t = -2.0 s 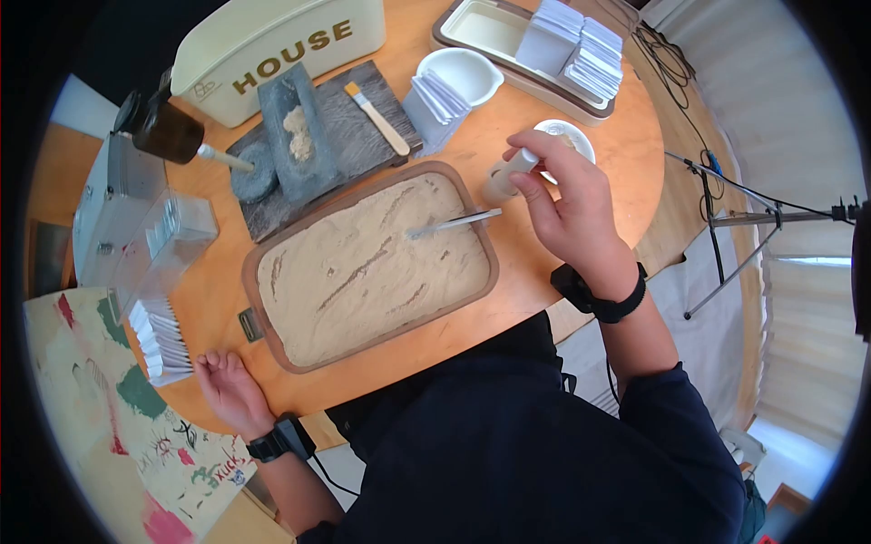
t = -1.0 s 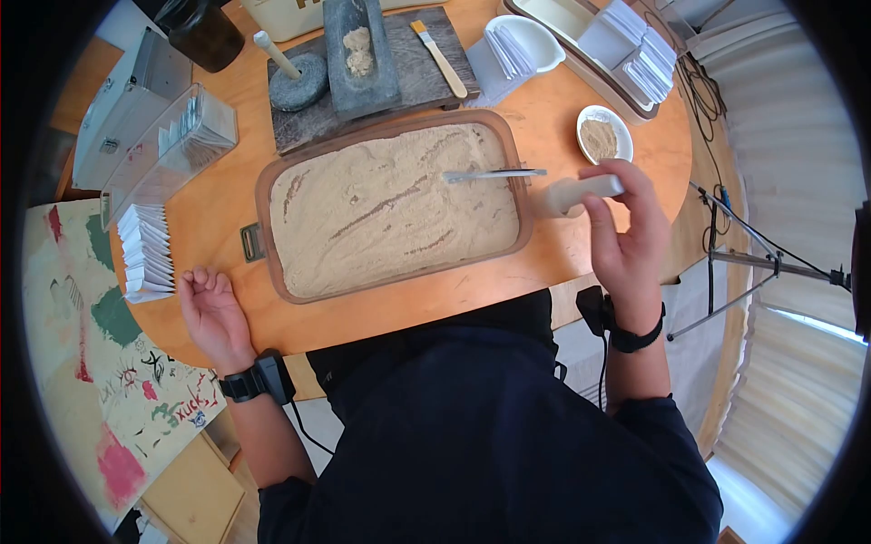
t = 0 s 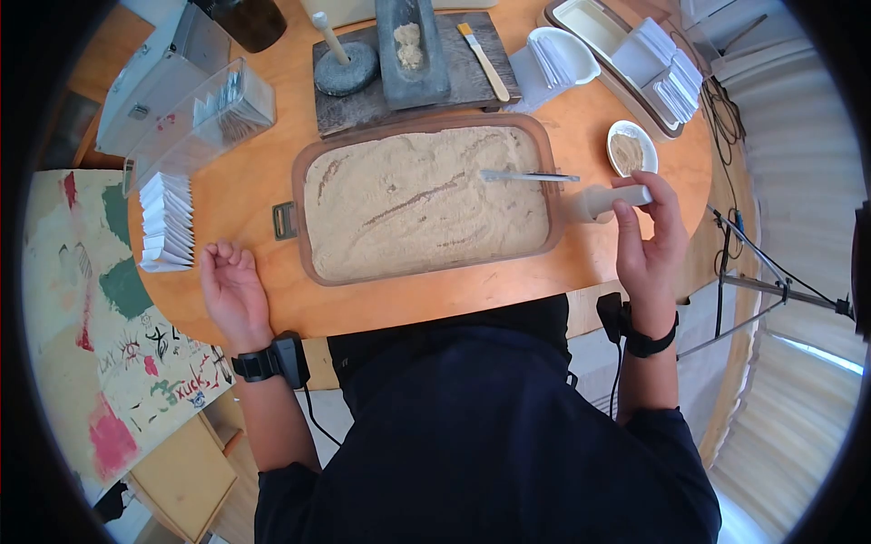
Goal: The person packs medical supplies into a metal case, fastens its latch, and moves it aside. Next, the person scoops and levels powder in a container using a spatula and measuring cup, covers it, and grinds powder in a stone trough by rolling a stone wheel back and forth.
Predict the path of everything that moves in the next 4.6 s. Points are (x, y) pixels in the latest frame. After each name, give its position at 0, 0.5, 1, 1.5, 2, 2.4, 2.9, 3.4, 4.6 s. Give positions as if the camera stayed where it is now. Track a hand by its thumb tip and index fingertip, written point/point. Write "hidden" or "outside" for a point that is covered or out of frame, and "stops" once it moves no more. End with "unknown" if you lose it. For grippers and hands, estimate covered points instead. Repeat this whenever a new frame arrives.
white ceramic pestle: (616, 199) (617, 196) (624, 197) (616, 194) (654, 200) (641, 197) (644, 198) (642, 194) (628, 196)
right hand: (622, 199)/(635, 172) (628, 200)/(643, 174) (626, 198)/(640, 173) (624, 195)/(639, 169) (649, 204)/(672, 178) (635, 205)/(652, 180) (635, 205)/(654, 181) (638, 200)/(655, 176) (628, 202)/(642, 176)

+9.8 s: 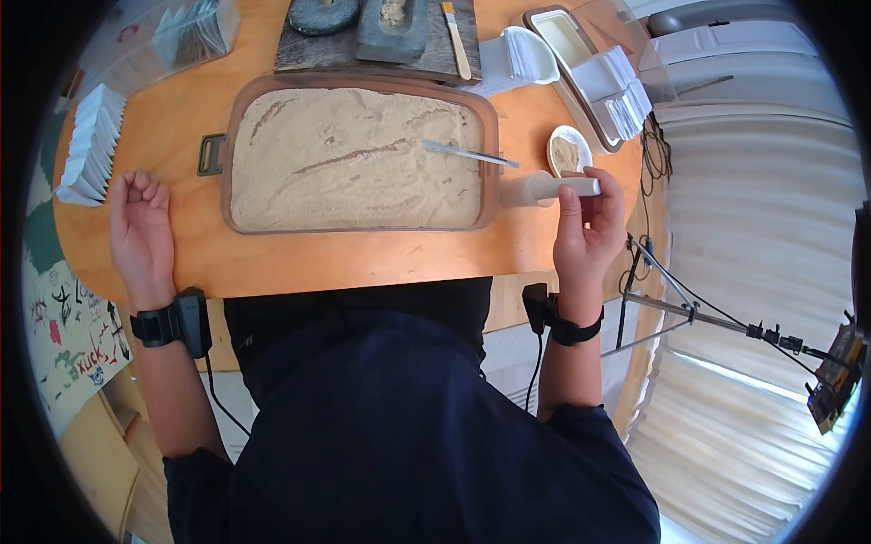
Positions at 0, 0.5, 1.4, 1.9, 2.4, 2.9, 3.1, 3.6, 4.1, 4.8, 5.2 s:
white ceramic pestle: (563, 188) (574, 189) (565, 188) (569, 188) (571, 189) (563, 182) (562, 187) (575, 187) (562, 180) (570, 180) (592, 180)
right hand: (572, 190)/(593, 174) (577, 191)/(598, 174) (566, 189)/(586, 170) (575, 189)/(595, 173) (579, 189)/(603, 172) (564, 185)/(584, 163) (575, 192)/(598, 172) (586, 189)/(610, 170) (578, 185)/(604, 167) (575, 181)/(596, 163) (613, 182)/(631, 169)

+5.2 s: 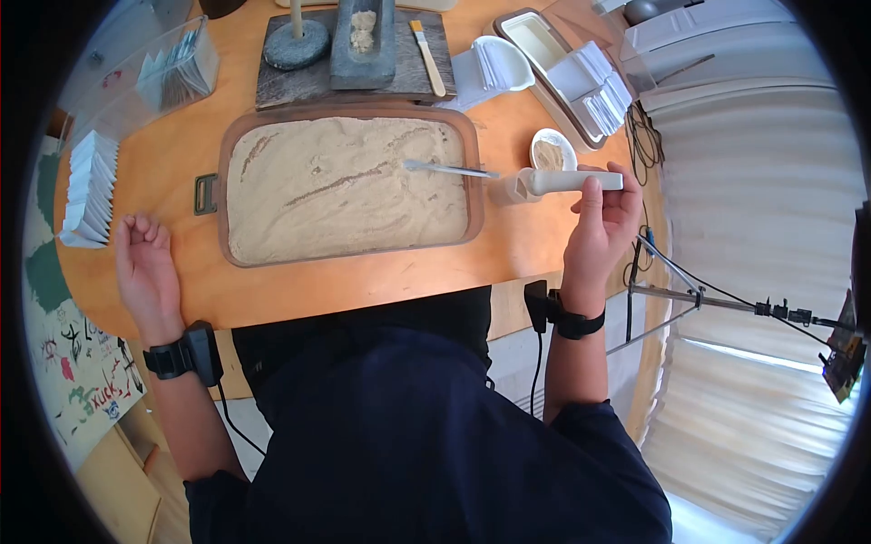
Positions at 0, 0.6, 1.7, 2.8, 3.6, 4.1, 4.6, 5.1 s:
white ceramic pestle: (572, 181) (607, 108) (530, 75) stops
small clear plastic measuring cup: (512, 189) (512, 189) (512, 189) (515, 126) (512, 128) (510, 130) (515, 207) (505, 207)
right hand: (593, 181)/(610, 165) (629, 105)/(629, 96) (546, 118)/(557, 108) (521, 127)/(544, 95) (529, 130)/(548, 101) (522, 128)/(543, 105) (535, 225)/(555, 187) (536, 228)/(550, 189)

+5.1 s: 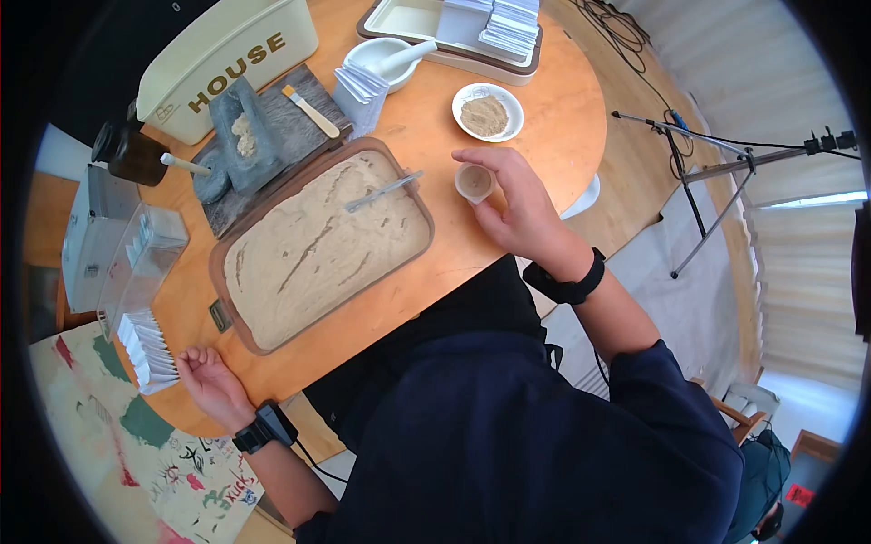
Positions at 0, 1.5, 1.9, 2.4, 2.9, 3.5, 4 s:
small clear plastic measuring cup: (474, 182) (271, 285) (221, 283) (210, 274) (216, 271) (218, 271) (224, 269)
thin metal spatula: (382, 192) (382, 192) (382, 192) (378, 199) (377, 209) (408, 194) (243, 266)
left hand: (177, 360)/(187, 357) (282, 309)/(256, 269) (226, 292)/(197, 265) (221, 286)/(195, 259) (220, 287)/(197, 260) (219, 288)/(197, 257) (223, 288)/(202, 254)
right hand: (486, 198)/(466, 157) (274, 318)/(233, 258) (377, 191)/(388, 149) (401, 189)/(413, 181) (410, 201)/(404, 194) (446, 200)/(442, 199) (275, 270)/(252, 272)

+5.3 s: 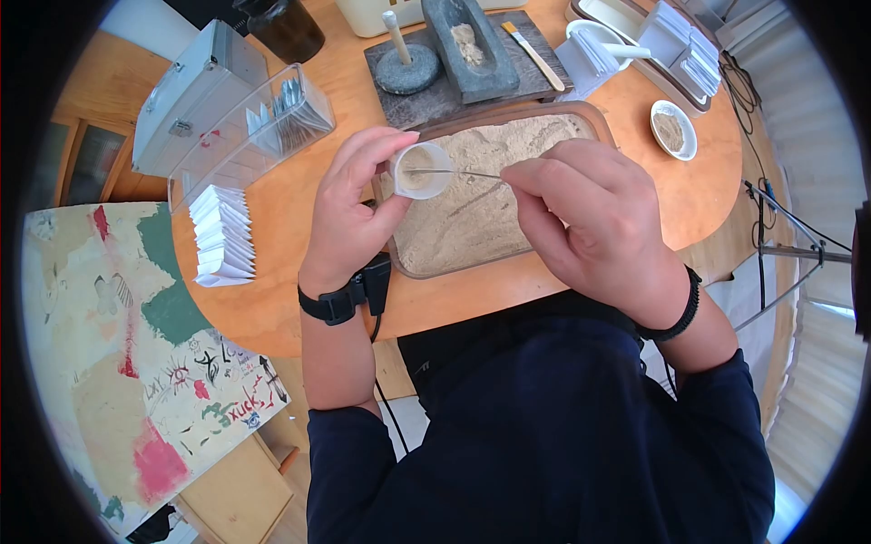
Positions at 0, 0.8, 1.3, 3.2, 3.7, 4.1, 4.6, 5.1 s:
right hand: (532, 196)/(527, 183) (533, 196)/(530, 188) (538, 192)/(535, 185) (543, 188)/(536, 185) (543, 188)/(536, 185) (547, 193)/(540, 190) (548, 185)/(538, 185) (541, 184)/(532, 188)

